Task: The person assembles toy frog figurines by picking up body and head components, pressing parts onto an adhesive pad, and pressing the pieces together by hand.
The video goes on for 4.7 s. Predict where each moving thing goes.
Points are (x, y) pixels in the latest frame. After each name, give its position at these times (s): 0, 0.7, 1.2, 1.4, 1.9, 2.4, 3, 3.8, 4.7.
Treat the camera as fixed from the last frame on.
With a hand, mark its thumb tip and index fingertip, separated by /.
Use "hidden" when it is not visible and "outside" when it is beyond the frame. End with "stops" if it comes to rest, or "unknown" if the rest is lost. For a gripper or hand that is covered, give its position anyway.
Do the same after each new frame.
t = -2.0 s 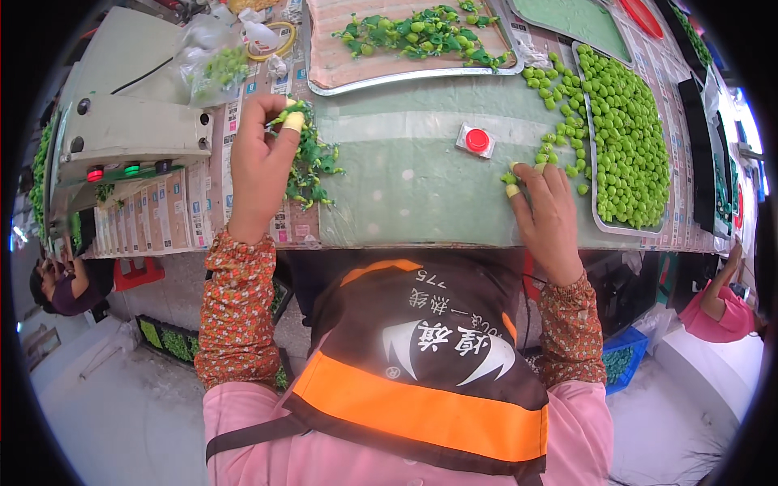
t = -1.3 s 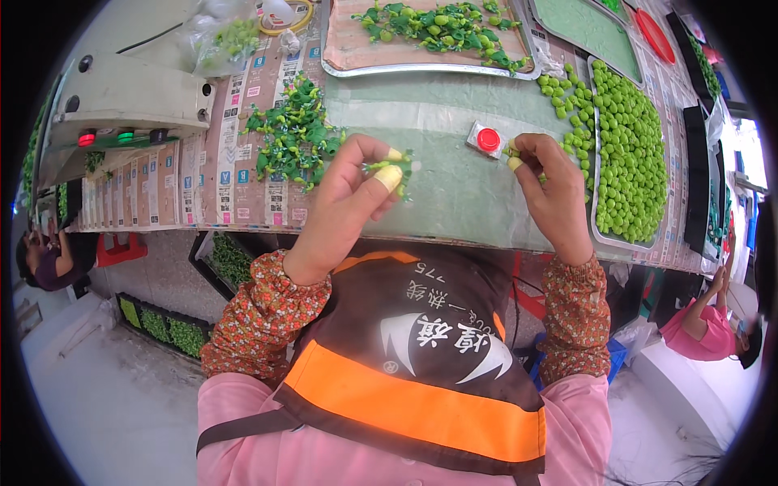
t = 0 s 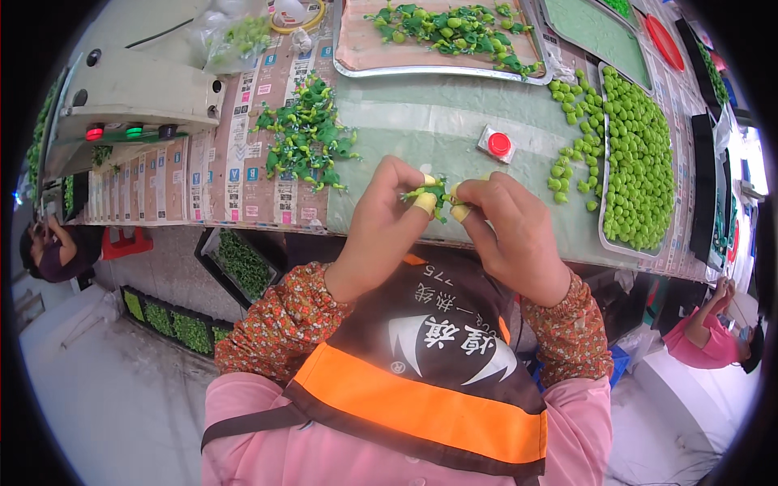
dark green toy frog body: (432, 197) (441, 198) (444, 217) (445, 219) (462, 150) hidden hidden hidden hidden
light green toy frog head: (456, 194) (460, 201) (457, 217) (457, 222) (480, 150) hidden hidden hidden hidden
light green toy frog head: hidden hidden hidden hidden hidden hidden (576, 146) (519, 178) (526, 174)
left hand: (428, 203)/(420, 184) (431, 208)/(428, 188) (431, 210)/(433, 216) (434, 215)/(437, 220) (425, 188)/(436, 193) (416, 196)/(433, 197) (331, 144)/(334, 131) (339, 147)/(343, 127) (365, 131)/(366, 120)
right hand: (471, 213)/(467, 198) (465, 218)/(468, 196) (465, 229)/(466, 209) (465, 234)/(465, 215) (487, 159)/(491, 146) (574, 143)/(573, 133) (583, 154)/(582, 141) (531, 184)/(526, 166) (530, 181)/(525, 164)

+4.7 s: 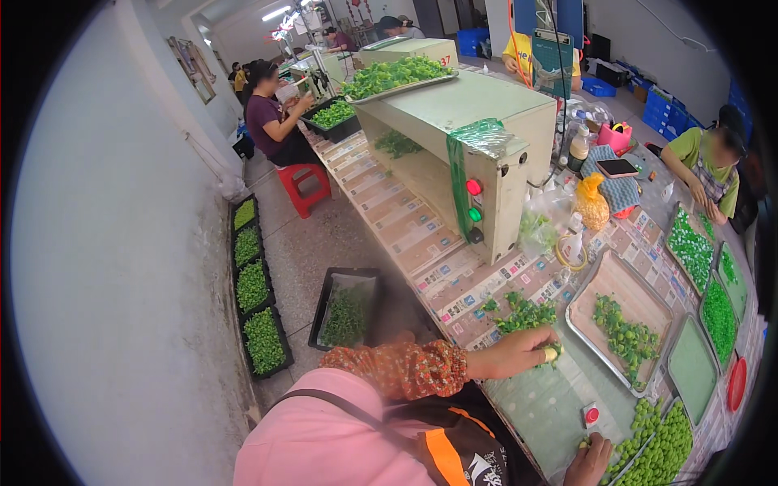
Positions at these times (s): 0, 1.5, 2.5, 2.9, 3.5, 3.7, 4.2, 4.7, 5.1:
dark green toy frog body: (554, 351) (540, 404) (540, 415) (539, 421) (534, 428) (542, 418) hidden hidden hidden
light green toy frog head: (583, 443) (586, 417) (543, 424) (543, 428) (540, 433) (546, 424) (578, 386) (604, 346) (604, 346)
left hand: (551, 356)/(553, 351) (537, 403)/(541, 397) (532, 418)/(543, 405) (537, 414)/(530, 421) (534, 425)/(527, 429) (539, 413)/(538, 416) (530, 404)/(531, 408) (530, 395)/(530, 400) (524, 358)/(538, 351)
right hand: (582, 449)/(588, 438) (581, 430)/(590, 419) (538, 436)/(549, 424) (541, 440)/(552, 426) (534, 444)/(543, 434) (549, 434)/(557, 424) (632, 426)/(636, 417) (614, 452)/(619, 445) (610, 445)/(621, 435)

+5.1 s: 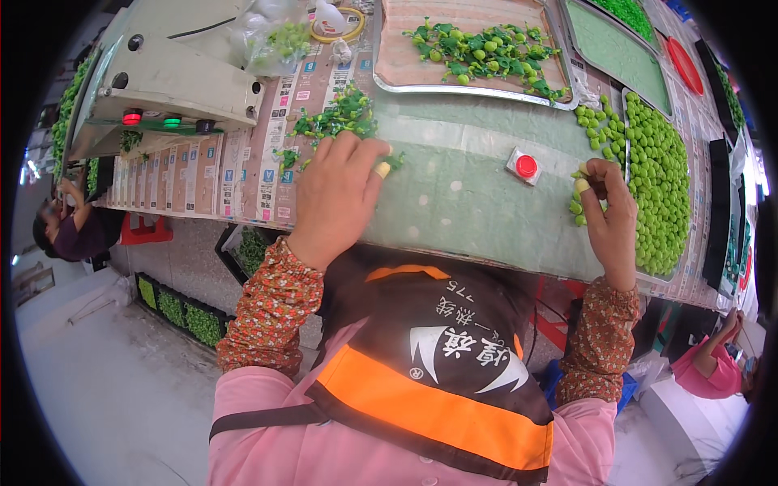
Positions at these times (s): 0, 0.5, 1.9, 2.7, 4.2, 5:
dark green toy frog body: (394, 160) (393, 167) (449, 209) (458, 225) hidden hidden
light green toy frog head: (580, 176) (541, 171) (463, 216) (470, 229) hidden hidden
light green toy frog head: hidden hidden hidden hidden (573, 205) (566, 184)
left hand: (374, 171)/(381, 152) (381, 175)/(387, 156) (441, 219)/(436, 206) (446, 219)/(449, 224) (429, 209)/(436, 213) (362, 154)/(379, 136)
right hand: (583, 186)/(587, 167) (551, 185)/(549, 167) (469, 228)/(472, 212) (479, 242)/(479, 221) (578, 198)/(593, 198) (574, 195)/(578, 179)

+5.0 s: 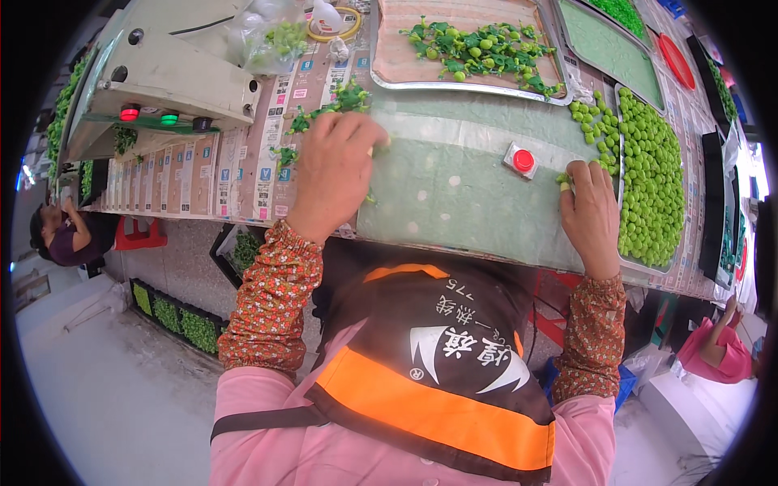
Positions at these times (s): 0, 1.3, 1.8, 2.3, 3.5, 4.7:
dark green toy frog body: hidden (411, 167) (421, 164) (432, 169) (453, 203) (464, 225)
light green toy frog head: (563, 179) (559, 179) (557, 182) (541, 170) (471, 207) (475, 228)
left hand: (361, 151)/(377, 133) (396, 175)/(404, 154) (406, 175)/(419, 153) (426, 183)/(430, 161) (449, 213)/(444, 197) (456, 222)/(458, 229)
right hand: (571, 189)/(574, 173) (561, 190)/(564, 175) (566, 194)/(565, 177) (554, 185)/(550, 166) (484, 222)/(482, 207) (481, 240)/(484, 224)

